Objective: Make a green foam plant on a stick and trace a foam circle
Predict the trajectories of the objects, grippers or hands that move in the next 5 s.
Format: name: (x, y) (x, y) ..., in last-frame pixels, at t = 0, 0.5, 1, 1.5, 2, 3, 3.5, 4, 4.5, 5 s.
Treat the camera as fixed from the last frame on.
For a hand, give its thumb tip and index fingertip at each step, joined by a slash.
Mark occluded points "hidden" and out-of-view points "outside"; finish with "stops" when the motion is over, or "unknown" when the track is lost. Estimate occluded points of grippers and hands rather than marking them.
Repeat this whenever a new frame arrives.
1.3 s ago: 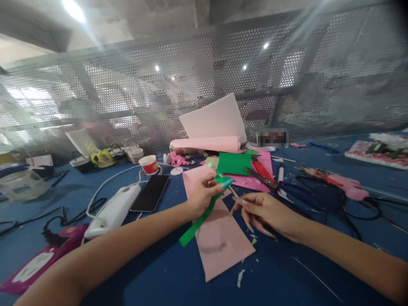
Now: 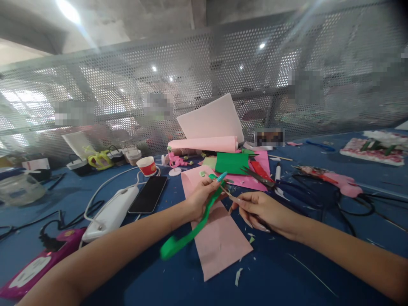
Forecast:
wooden stick with pale green tip: (227, 192) (227, 192) (227, 193) (230, 190) (238, 186) (233, 184) (228, 196) (226, 205) (224, 201) (230, 189)
green foam strip: (197, 229) (197, 232) (210, 228) (204, 230) (206, 216) (255, 207) (248, 198) (235, 197) (223, 186) (235, 184)
left hand: (223, 179)/(222, 182) (224, 180)/(223, 181) (226, 182)/(223, 184) (225, 185)/(225, 178) (214, 173)/(227, 177) (228, 194)/(229, 178) (231, 190)/(228, 177) (223, 191)/(239, 176) (232, 212)/(244, 186) (234, 197)/(237, 195)
right hand: (231, 202)/(233, 211) (233, 200)/(234, 211) (233, 199)/(235, 213) (235, 199)/(235, 209) (237, 196)/(235, 200) (235, 196)/(233, 201) (229, 208)/(228, 214) (233, 212)/(233, 221) (238, 210)/(252, 219) (239, 201)/(241, 214)

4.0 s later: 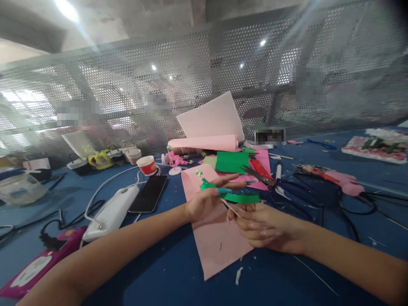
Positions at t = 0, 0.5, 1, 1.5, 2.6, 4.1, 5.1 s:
wooden stick with pale green tip: (226, 204) (224, 201) (230, 188) (233, 187) stops
green foam strip: (235, 196) (223, 185) (235, 183) (238, 184) (233, 180) (233, 181) (228, 181)
left hand: (223, 191)/(239, 175) (232, 211)/(245, 186) (234, 196)/(237, 194) (229, 190)/(227, 167) (233, 188)/(231, 180) (230, 189)/(231, 182) (233, 206)/(237, 176)
right hand: (233, 212)/(233, 221) (238, 210)/(252, 219) (239, 200)/(241, 213) (238, 197)/(239, 210) (236, 197)/(235, 205) (237, 194)/(236, 203) (241, 203)/(238, 209)

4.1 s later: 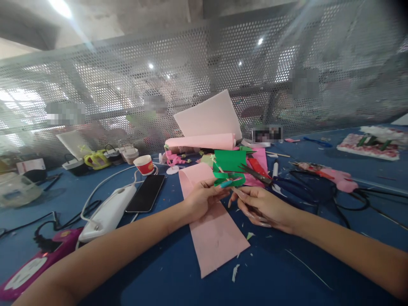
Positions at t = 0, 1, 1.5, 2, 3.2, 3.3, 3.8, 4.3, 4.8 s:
wooden stick with pale green tip: (229, 187) (229, 188) (231, 186) (244, 168) (249, 166) (249, 166) (243, 169) (232, 180) (227, 193)
green foam strip: (229, 180) (224, 180) (229, 182) (232, 170) (235, 173) (233, 172) (231, 173) (226, 164) (225, 179)
left hand: (227, 187)/(228, 181) (229, 205)/(233, 175) (229, 201)/(234, 192) (224, 185)/(224, 182) (225, 193)/(229, 192) (223, 191)/(227, 191) (222, 189)/(228, 183) (217, 178)/(227, 160) (219, 185)/(228, 174)
right hand: (233, 193)/(233, 201) (237, 201)/(234, 207) (241, 197)/(234, 207) (245, 179)/(240, 187) (248, 174)/(247, 178) (249, 173)/(247, 180) (243, 178)/(244, 185) (234, 191)/(235, 199) (230, 203)/(230, 211)

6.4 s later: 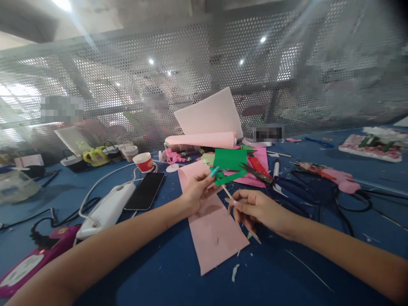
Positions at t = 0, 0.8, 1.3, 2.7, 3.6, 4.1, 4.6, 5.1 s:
green foam strip: (228, 178) (228, 178) (227, 180) (227, 177) (228, 177) (227, 176) (227, 178) (231, 186)
left hand: (217, 174)/(215, 173) (215, 172)/(217, 166) (213, 170)/(215, 168) (219, 179)/(216, 176) (216, 174)/(219, 177) (220, 181)/(221, 163) (221, 188)/(228, 178) (218, 182)/(224, 168)

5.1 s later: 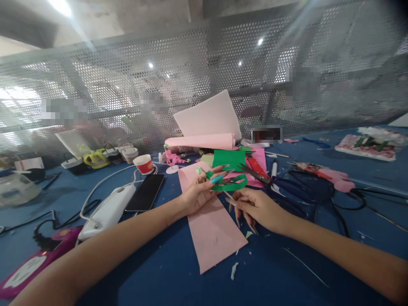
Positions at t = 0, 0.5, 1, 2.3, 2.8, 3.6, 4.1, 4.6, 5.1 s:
wooden stick with pale green tip: (226, 194) (226, 194) (227, 195) (231, 185) (232, 186) (245, 165) (239, 169) (238, 175) (234, 183)
green foam strip: (229, 186) (232, 187) (230, 187) (221, 173) (223, 182) (227, 170) (235, 192) (225, 194) (225, 191)
left hand: (216, 182)/(222, 169) (222, 187)/(223, 174) (221, 185)/(220, 180) (226, 193)/(233, 174) (231, 198)/(226, 197) (220, 184)/(217, 170) (232, 237)/(246, 201) (222, 200)/(235, 189) (226, 199)/(235, 189)
right hand: (229, 200)/(232, 205) (229, 202)/(232, 206) (228, 201)/(231, 206) (238, 195)/(237, 206) (242, 197)/(242, 209) (243, 176)/(245, 183) (240, 181)/(244, 187) (240, 188)/(250, 180) (237, 195)/(238, 195)

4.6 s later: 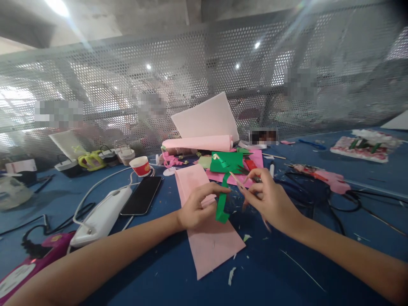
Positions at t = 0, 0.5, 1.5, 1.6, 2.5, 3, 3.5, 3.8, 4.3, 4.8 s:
wooden stick with pale green tip: (235, 178) (232, 186) (232, 186) (232, 186) (224, 190) (225, 191) (227, 194) (224, 190) (222, 192) (223, 195)
green foam strip: (222, 197) (223, 195) (227, 188) (227, 189) (226, 190) (227, 196) (228, 196) (224, 191) (223, 190) (222, 184)
left hand: (220, 204)/(232, 192) (224, 203)/(232, 192) (224, 194)/(223, 206) (224, 196)/(223, 207) (226, 194)/(223, 199) (227, 202)/(223, 204) (230, 207)/(227, 208) (224, 197)/(223, 200) (222, 192)/(219, 196) (228, 193)/(222, 187)
right hand: (238, 191)/(248, 183) (235, 199)/(236, 198) (228, 200)/(239, 203) (227, 202)/(238, 203) (226, 214)/(225, 200) (239, 193)/(238, 181) (240, 190)/(241, 184) (237, 191)/(238, 181) (226, 206)/(228, 208) (223, 206)/(227, 208)

